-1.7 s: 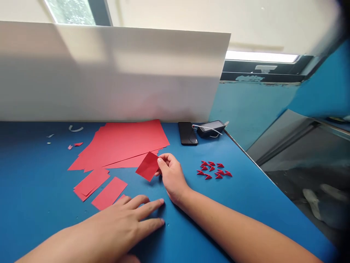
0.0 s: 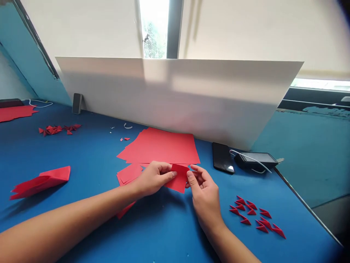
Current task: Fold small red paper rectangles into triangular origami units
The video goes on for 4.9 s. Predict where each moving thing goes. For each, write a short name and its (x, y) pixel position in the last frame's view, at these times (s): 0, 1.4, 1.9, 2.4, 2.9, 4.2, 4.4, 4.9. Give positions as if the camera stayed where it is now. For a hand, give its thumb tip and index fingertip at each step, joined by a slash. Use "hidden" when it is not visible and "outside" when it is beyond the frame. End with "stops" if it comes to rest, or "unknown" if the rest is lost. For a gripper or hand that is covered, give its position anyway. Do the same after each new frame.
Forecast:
right hand: (186, 172)/(187, 167) (181, 174)/(187, 170) (181, 174)/(181, 178) (180, 175)/(180, 180) stops

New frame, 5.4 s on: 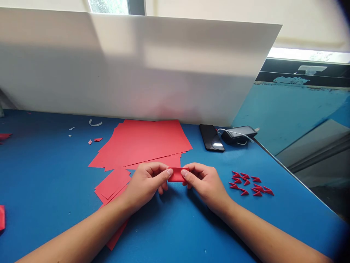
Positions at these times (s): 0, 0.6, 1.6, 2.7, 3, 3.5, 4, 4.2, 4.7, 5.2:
small red paper rectangle: (177, 175) (176, 176) (176, 179) (174, 183) (176, 180) (176, 181) (176, 180) (176, 179) (177, 175) (181, 172)
left hand: (174, 170)/(170, 179) (173, 171)/(170, 181) (179, 182)/(175, 189) (177, 182)/(172, 186) (176, 177)/(171, 184) (176, 175)/(171, 181) (170, 169)/(169, 180) (172, 169)/(171, 177) (174, 169)/(171, 180) (176, 172)/(174, 183)
right hand: (182, 171)/(181, 176) (181, 172)/(181, 177) (179, 175)/(180, 181) (177, 181)/(180, 190) (178, 178)/(182, 186) (179, 179)/(183, 188) (179, 177)/(182, 186) (179, 176)/(182, 186) (181, 173)/(184, 184) (183, 169)/(185, 179)

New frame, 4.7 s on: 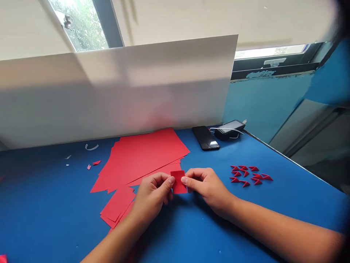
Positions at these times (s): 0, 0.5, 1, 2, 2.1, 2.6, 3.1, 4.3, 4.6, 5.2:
small red paper rectangle: (179, 182) (181, 178) (182, 175) (184, 189) (183, 190) (182, 194) (182, 192) (181, 191) (186, 181) (179, 190)
left hand: (175, 177)/(174, 188) (177, 179)/(177, 191) (178, 181)/(177, 193) (178, 189)/(177, 194) (178, 187)/(177, 193) (181, 187)/(179, 194) (177, 183)/(174, 190) (180, 184)/(178, 190) (171, 177)/(169, 185) (179, 183)/(179, 189)
right hand: (182, 179)/(187, 189) (183, 174)/(186, 184) (184, 171)/(187, 180) (179, 188)/(178, 182) (179, 189)/(179, 187) (180, 186)/(185, 183) (181, 182)/(191, 176) (182, 182)/(190, 176) (187, 174)/(196, 171) (180, 183)/(186, 179)

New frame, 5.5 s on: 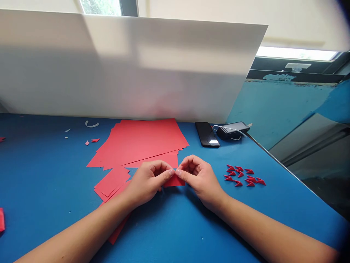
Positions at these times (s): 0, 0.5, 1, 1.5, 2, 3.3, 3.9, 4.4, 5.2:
small red paper rectangle: (174, 179) (178, 176) (175, 175) (175, 179) (170, 179) (180, 170) (172, 179) (172, 178) (178, 171)
left hand: (176, 171)/(173, 177) (174, 169)/(171, 176) (174, 170)/(173, 173) (175, 174)/(173, 178) (170, 169)/(166, 174) (166, 163)/(163, 169) (175, 171)/(170, 176) (173, 169)/(169, 174) (163, 156)/(159, 165)
right hand: (176, 170)/(183, 168) (178, 167)/(185, 166) (178, 168)/(183, 166) (175, 173)/(180, 170) (177, 169)/(183, 167) (181, 163)/(188, 163) (176, 171)/(184, 169) (176, 170)/(183, 167) (181, 165)/(187, 163)

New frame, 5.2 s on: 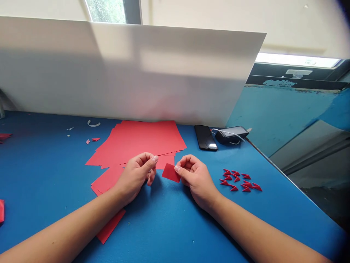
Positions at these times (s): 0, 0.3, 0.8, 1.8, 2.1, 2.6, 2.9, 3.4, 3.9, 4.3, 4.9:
small red paper rectangle: (172, 172) (171, 169) (169, 170) (171, 176) (169, 177) (168, 170) (167, 170) (168, 176) (168, 179) (167, 171) (165, 171)
left hand: (158, 157)/(154, 166) (157, 156)/(154, 166) (163, 165)/(159, 178) (154, 168)/(150, 178) (168, 172)/(166, 172) (165, 168)/(162, 166) (165, 167)/(163, 166) (169, 172)/(167, 176) (168, 171)/(163, 183) (165, 164)/(163, 174) (164, 165)/(163, 176)
right hand: (175, 167)/(181, 165) (175, 165)/(178, 163) (175, 170)/(173, 170) (173, 171)/(171, 157) (170, 174)/(169, 160) (173, 168)/(170, 166) (172, 168)/(172, 168) (170, 170)/(169, 173) (171, 169)/(174, 177) (175, 174)/(175, 161) (169, 179)/(166, 179)

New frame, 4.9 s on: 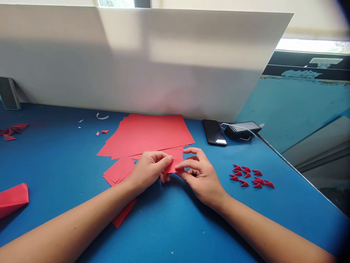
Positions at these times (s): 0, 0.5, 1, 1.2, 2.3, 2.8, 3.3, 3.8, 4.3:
small red paper rectangle: (174, 163) (175, 163) (179, 161) (180, 162) (178, 166) (179, 167) (178, 173) (175, 179) (176, 171)
left hand: (174, 157)/(172, 168) (176, 159)/(177, 167) (177, 164)/(178, 166) (178, 164)/(180, 168) (178, 167)/(179, 171) (179, 168)/(178, 171) (179, 170)/(176, 174) (177, 176)/(173, 178) (179, 171)/(174, 176)
right hand: (179, 171)/(176, 172) (179, 165)/(177, 166) (180, 163)/(183, 156) (181, 163)/(183, 161) (179, 166)/(179, 168) (180, 167)/(181, 171) (178, 171)/(182, 176) (175, 177)/(178, 185) (177, 170)/(181, 176)

